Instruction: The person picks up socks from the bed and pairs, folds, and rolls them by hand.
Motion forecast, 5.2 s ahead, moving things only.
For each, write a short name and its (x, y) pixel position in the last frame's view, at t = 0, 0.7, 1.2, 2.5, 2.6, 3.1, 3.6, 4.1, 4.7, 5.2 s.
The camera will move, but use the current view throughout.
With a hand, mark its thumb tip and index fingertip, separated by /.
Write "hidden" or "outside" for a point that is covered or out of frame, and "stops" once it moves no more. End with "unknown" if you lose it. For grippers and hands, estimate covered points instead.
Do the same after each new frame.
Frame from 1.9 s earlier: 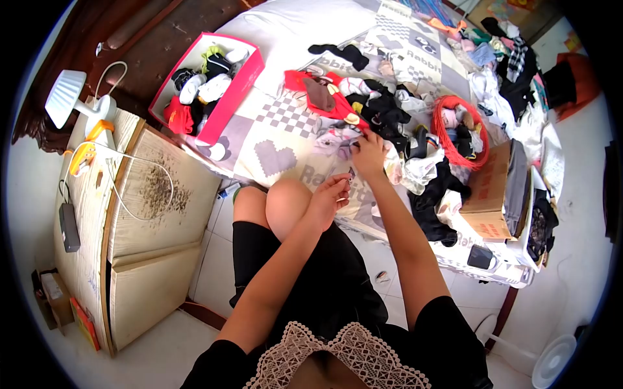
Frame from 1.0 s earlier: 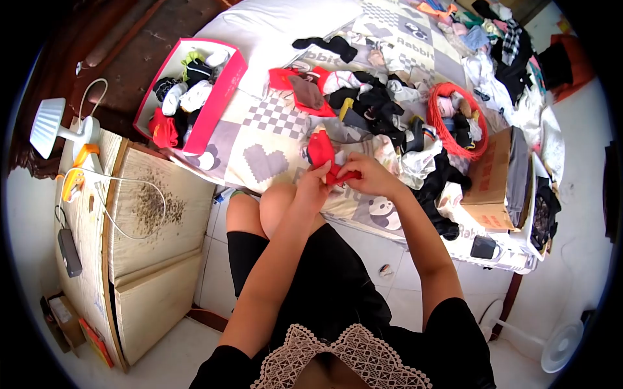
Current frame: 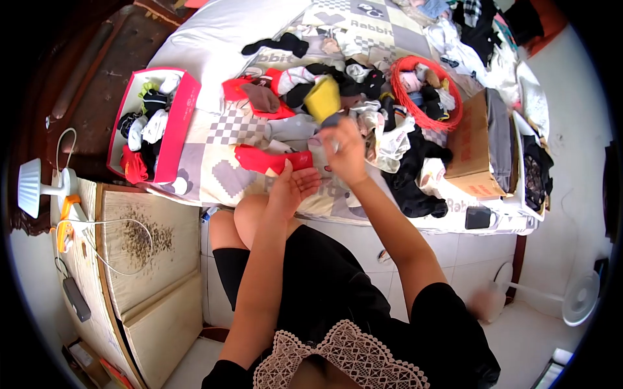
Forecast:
gray sock with yellow cuff: (325, 105) (304, 194) (278, 183) (290, 178) (288, 177) (295, 213) (301, 204) (302, 190) (296, 198) (312, 200)
gray sock with yellow cuff: hidden (389, 109) (335, 164) (342, 166) (350, 187) (298, 184) (310, 183) (353, 164) (304, 187) (318, 187)
left hand: (287, 160)/(311, 170) (301, 174)/(308, 169) (259, 172)/(273, 168) (291, 181)/(285, 162) (291, 184)/(286, 163) (289, 185)/(294, 171) (308, 190)/(309, 174) (296, 178)/(301, 174) (295, 179)/(302, 173) (319, 198)/(322, 184)
right hand: (325, 139)/(326, 138) (390, 123)/(398, 118) (346, 191)/(341, 185) (344, 159)/(334, 146) (351, 175)/(339, 167) (323, 165)/(304, 156) (324, 166)/(319, 169) (360, 159)/(352, 157) (299, 192)/(300, 182) (316, 171)/(314, 168)

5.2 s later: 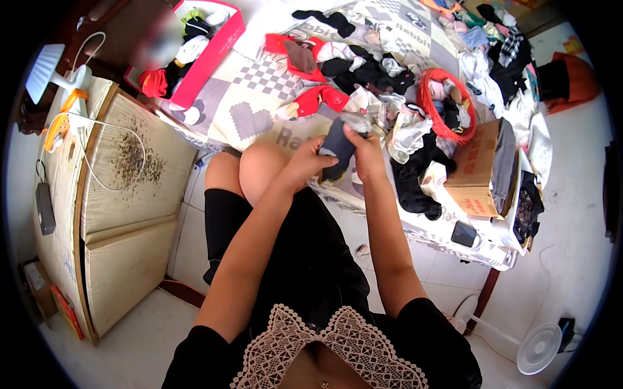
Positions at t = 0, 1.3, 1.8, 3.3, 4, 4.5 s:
gray sock with yellow cuff: (336, 151) (329, 142) (326, 148) (336, 144) (319, 141) (321, 142)
gray sock with yellow cuff: (339, 146) (331, 140) (328, 147) (341, 145) (323, 141) (333, 142)
left hand: (337, 157)/(343, 145) (326, 144)/(329, 139) (324, 149)/(329, 140) (328, 145)/(333, 140) (322, 139)/(319, 131) (315, 130)/(321, 131)
right hand: (342, 129)/(339, 128) (336, 150)/(345, 145) (339, 165)/(339, 155) (338, 153)/(340, 143) (326, 149)/(326, 140) (354, 142)/(349, 141)

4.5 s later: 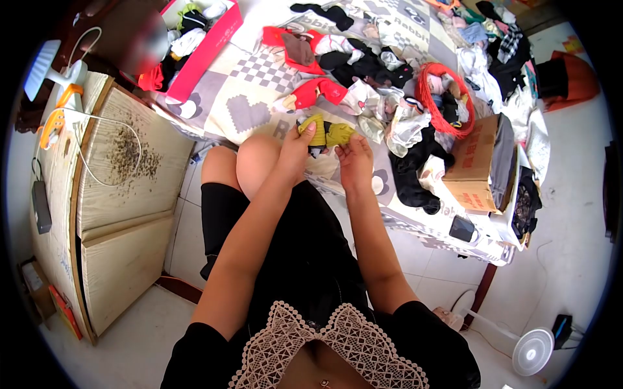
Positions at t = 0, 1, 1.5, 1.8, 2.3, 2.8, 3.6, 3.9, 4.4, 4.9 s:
gray sock with yellow cuff: (319, 134) (337, 139) (336, 140) (327, 139) (332, 148) (319, 140) (345, 142) (349, 153) (477, 103) (476, 74)
gray sock with yellow cuff: (332, 134) (342, 139) (339, 140) (328, 139) (333, 148) (320, 141) (345, 143) (349, 155) (477, 104) (476, 74)
long white sock: hidden hidden hidden hidden hidden (410, 130) (410, 130) (410, 130) (410, 130) (409, 102)
left hand: (313, 122)/(319, 123) (320, 140)/(328, 132) (330, 144)/(329, 141) (330, 150)/(329, 141) (318, 158)/(329, 146) (307, 148)/(309, 125) (315, 145)/(316, 132) (314, 152)/(317, 136) (327, 138)/(329, 137) (323, 133)/(326, 135)
right hand: (353, 135)/(348, 133) (357, 132)/(349, 128) (350, 133)/(344, 132) (328, 144)/(326, 143) (339, 131)/(338, 133) (328, 128)/(315, 130) (341, 142)/(327, 139) (351, 154)/(329, 144) (460, 128)/(449, 117) (382, 125)/(380, 118)

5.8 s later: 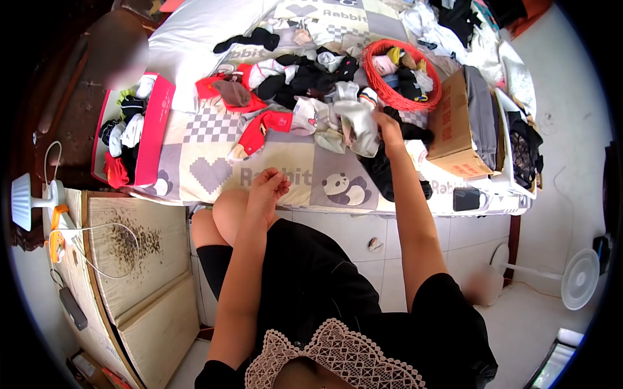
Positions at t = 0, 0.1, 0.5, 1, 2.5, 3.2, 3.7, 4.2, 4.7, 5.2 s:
white ankle sock: hidden hidden (344, 111) (344, 111) (281, 165) (286, 167) (288, 170) (288, 171) (290, 170) (276, 162)
cream sock with blue print: (330, 140) (330, 140) (330, 140) (330, 140) (328, 141) (345, 148) (363, 155) (358, 157) (353, 160) (348, 162)
left hand: (280, 173)/(279, 170) (280, 174)/(279, 171) (280, 172)/(282, 170) (273, 170)/(281, 175) (272, 168)/(274, 164) (265, 170)/(273, 161) (271, 171)/(270, 165) (270, 169)/(274, 162) (270, 168)/(274, 164) (252, 165)/(264, 159)
right hand: (373, 116)/(370, 115) (374, 114)/(371, 113) (374, 100)/(370, 95) (368, 110)/(378, 108) (338, 161)/(335, 156) (349, 151)/(352, 132) (367, 160)/(374, 143) (360, 151)/(360, 146) (391, 145)/(392, 139) (346, 176)/(344, 175)

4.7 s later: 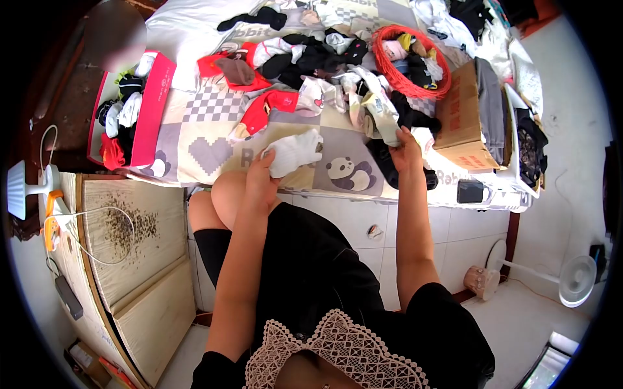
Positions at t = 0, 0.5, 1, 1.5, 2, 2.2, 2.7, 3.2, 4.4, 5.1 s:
white ankle sock: (293, 152) (279, 142) (267, 139) (259, 146) stops
cream sock with blue print: (359, 143) (354, 145) (366, 136) (369, 127) (287, 147) (270, 141) (268, 146) (287, 157) (288, 157) (282, 173)
cream sock with blue print: hidden hidden hidden hidden (302, 180) (295, 170) (343, 136) (320, 148) (327, 154) (295, 147)
black sock: hidden hidden hidden hidden (281, 187) (270, 174) (328, 111) stops
left hand: (273, 148)/(278, 144) (254, 145)/(267, 139) (274, 150)/(259, 143) (298, 162)/(296, 151) (284, 157)/(290, 148) (260, 147)/(267, 139) (258, 148)/(264, 139) (281, 158)/(282, 149) (286, 154)/(285, 151) (285, 165)/(282, 136)
right hand: (399, 131)/(399, 125) (352, 159)/(349, 159) (380, 143)/(380, 138) (379, 129)/(380, 128) (308, 151)/(307, 150) (304, 141)/(304, 135) (354, 125)/(361, 118) (313, 141)/(314, 142) (337, 148)/(335, 141) (308, 156)/(304, 142)

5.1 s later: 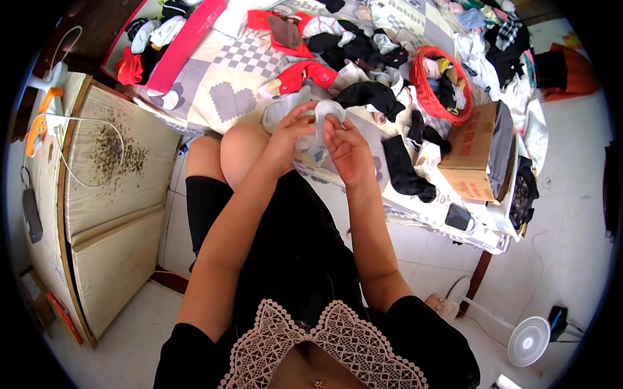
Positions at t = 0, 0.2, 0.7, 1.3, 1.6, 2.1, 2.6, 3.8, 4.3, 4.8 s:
cream sock with blue print: (309, 138) (307, 146) (313, 125) (315, 143) (328, 129) (348, 122) (316, 135) (337, 138) (326, 130) (332, 134)
cream sock with blue print: (329, 117) (327, 128) (350, 134) (324, 126) (332, 122) (355, 116) (318, 133) (340, 136) (329, 127) (336, 133)
left hand: (317, 130)/(320, 103) (319, 131)/(322, 113) (311, 119)/(309, 116) (320, 125)/(325, 116) (334, 141)/(333, 133) (325, 133)/(320, 136) (321, 133)/(324, 127) (325, 151)/(330, 137) (324, 141)/(328, 131) (327, 143)/(331, 129)
right hand: (340, 129)/(338, 116) (333, 135)/(334, 128) (361, 123)/(362, 135) (336, 124)/(339, 122) (344, 111)/(336, 110) (376, 108)/(376, 107) (325, 159)/(324, 150) (327, 144)/(334, 143) (329, 152)/(335, 140) (336, 139)/(335, 142)

